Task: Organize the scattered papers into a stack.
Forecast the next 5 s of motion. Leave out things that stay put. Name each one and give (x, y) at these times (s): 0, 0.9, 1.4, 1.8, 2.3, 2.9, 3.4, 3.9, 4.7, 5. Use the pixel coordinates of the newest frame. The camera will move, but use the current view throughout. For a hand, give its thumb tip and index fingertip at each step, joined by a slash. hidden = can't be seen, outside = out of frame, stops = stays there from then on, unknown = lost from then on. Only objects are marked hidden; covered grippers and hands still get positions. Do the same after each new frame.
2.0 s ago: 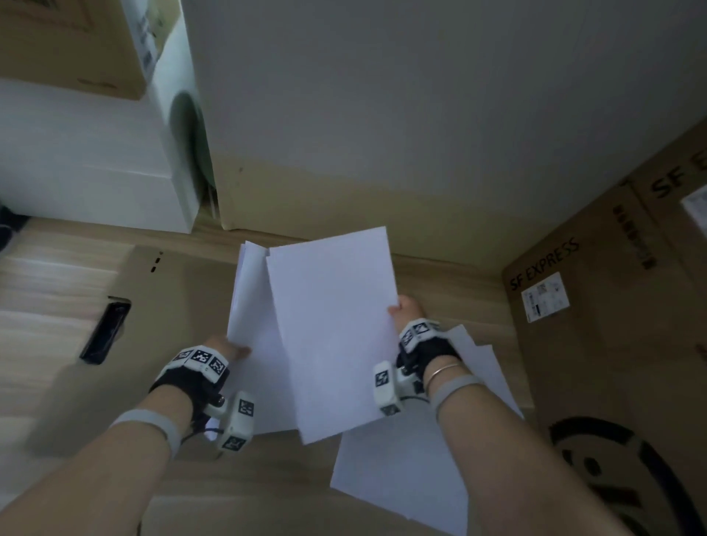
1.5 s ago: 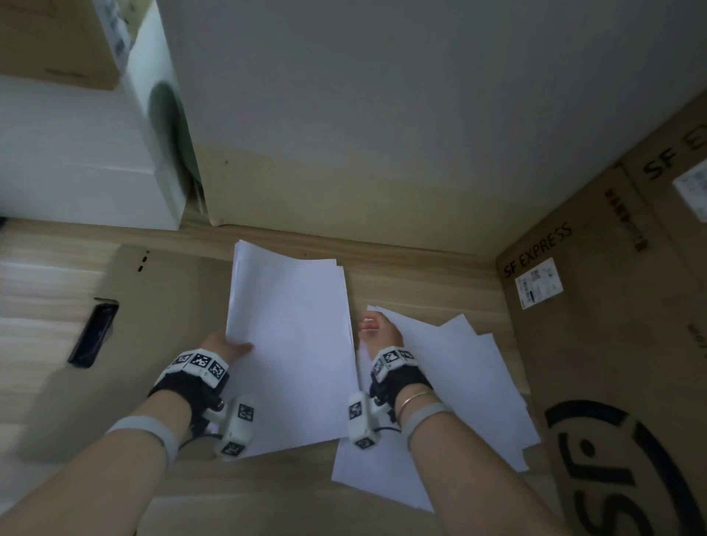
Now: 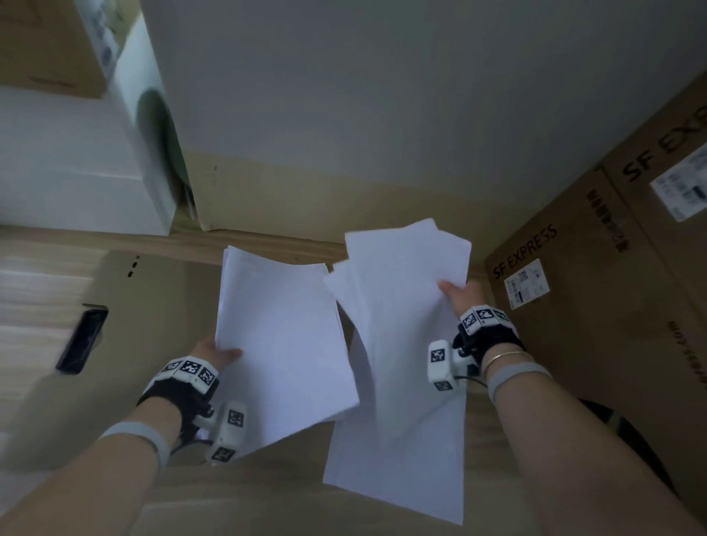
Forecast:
stack of white papers: (283, 348) (285, 359) (287, 363) (288, 362) (286, 361) (294, 360) (321, 292) (327, 262) (323, 270) (317, 273)
few white paper sheets: (414, 442) (414, 442) (404, 401) (411, 401) (447, 344) hidden hidden hidden hidden hidden
left hand: (239, 356)/(221, 353) (243, 356)/(222, 352) (245, 354)/(223, 349) (244, 355)/(222, 350) (243, 355)/(221, 352) (245, 339)/(226, 346) (274, 313)/(264, 293) (283, 192)/(264, 174) (284, 260)/(278, 242) (281, 293)/(275, 268)
right hand: (439, 284)/(449, 290) (394, 344)/(405, 327) (440, 391)/(468, 387) (450, 382)/(458, 384) (480, 321)/(483, 321) (357, 328)/(378, 311) (358, 300)/(370, 289) (370, 258)/(391, 225) (364, 273)/(380, 265) (345, 296)/(358, 283)

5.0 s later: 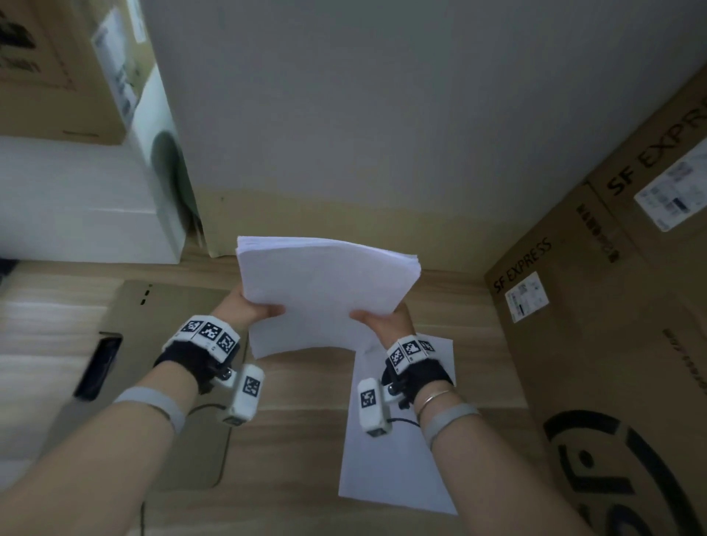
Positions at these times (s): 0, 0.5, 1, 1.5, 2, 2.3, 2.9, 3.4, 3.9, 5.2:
stack of white papers: (320, 294) (323, 290) (304, 360) (307, 366) (315, 363) (317, 346) (342, 285) (346, 289) (336, 300) (351, 297)
white paper sheet: (398, 425) (398, 425) (403, 410) (442, 353) (321, 345) hidden hidden hidden hidden hidden
left hand: (287, 314)/(281, 291) (283, 307)/(269, 312) (268, 371)/(242, 368) (272, 371)/(245, 363) (279, 343)/(262, 354) (282, 349)/(271, 339) (311, 252)/(298, 237) (295, 217)/(291, 226) (303, 288)/(308, 265) (309, 303)/(321, 289)
right hand: (349, 315)/(360, 302) (373, 314)/(382, 304) (420, 412)/(455, 393) (475, 351)/(479, 355) (368, 346)/(374, 340) (349, 341)/(379, 324) (380, 291)/(391, 279) (414, 241)/(410, 252) (372, 296)/(383, 278) (374, 321)/(388, 301)

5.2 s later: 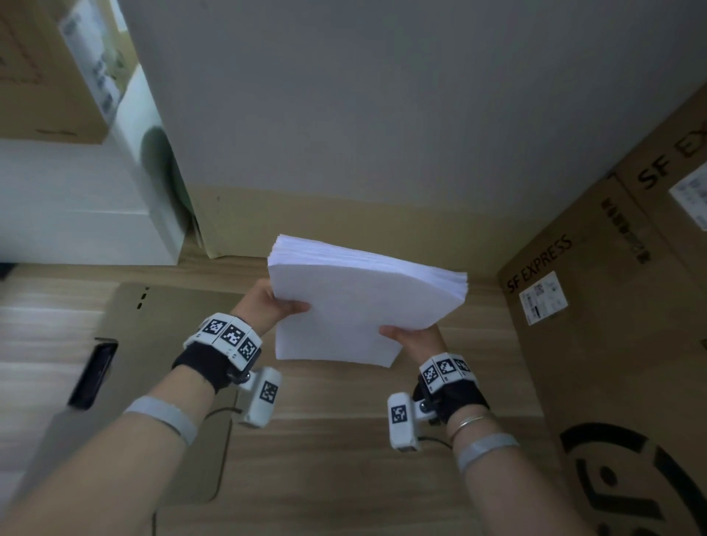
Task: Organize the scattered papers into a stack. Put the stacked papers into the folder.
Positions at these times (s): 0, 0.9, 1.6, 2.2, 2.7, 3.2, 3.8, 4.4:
stack of white papers: (351, 303) (348, 301) (309, 368) (380, 374) (409, 375) (427, 385) (419, 386) (383, 382)
brown folder with black clip: (141, 374) (141, 374) (153, 395) (260, 387) (296, 390) (299, 392) (256, 374) (234, 390)
left hand: (307, 310)/(318, 296) (309, 306)/(298, 308) (149, 379)/(145, 352) (222, 382)/(234, 356) (271, 424)/(267, 378) (252, 474)/(293, 405) (214, 430)/(202, 416) (226, 448)/(204, 431)
right hand: (377, 328)/(392, 307) (380, 323)/(383, 323) (352, 378)/(361, 368) (411, 398)/(421, 393) (440, 399)/(448, 391) (456, 416)/(463, 407) (451, 414)/(456, 403) (415, 402)/(421, 394)

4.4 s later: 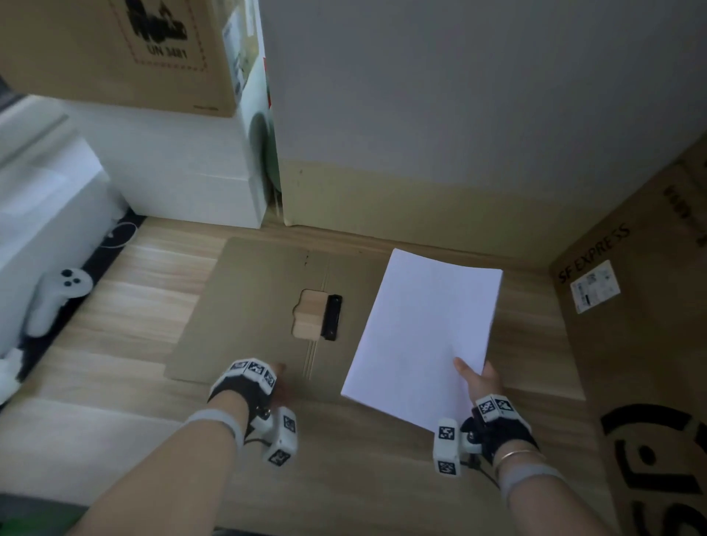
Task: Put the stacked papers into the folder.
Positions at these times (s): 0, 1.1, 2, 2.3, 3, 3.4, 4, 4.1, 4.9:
stack of white papers: (426, 340) (382, 328) (374, 326) (377, 328) (378, 329) (378, 329) (378, 329) (378, 329) hidden
brown folder with black clip: (304, 320) (297, 298) (297, 298) (297, 298) (297, 298) (298, 311) (287, 292) (309, 300) (388, 329)
left hand: (290, 372)/(272, 360) (332, 309)/(328, 294) (330, 308)/(334, 298) (336, 312)/(338, 300) (263, 301)/(257, 285) (209, 321)/(197, 293) (270, 258)/(274, 257) (327, 258)/(324, 261) (358, 324)/(369, 310)
right hand: (455, 361)/(461, 358) (413, 339)/(419, 334) (405, 336)/(413, 331) (409, 338)/(414, 334) (431, 346)/(433, 348) (428, 348)/(435, 347) (425, 353)/(434, 348) (427, 350)/(433, 349) (427, 370)/(435, 349)

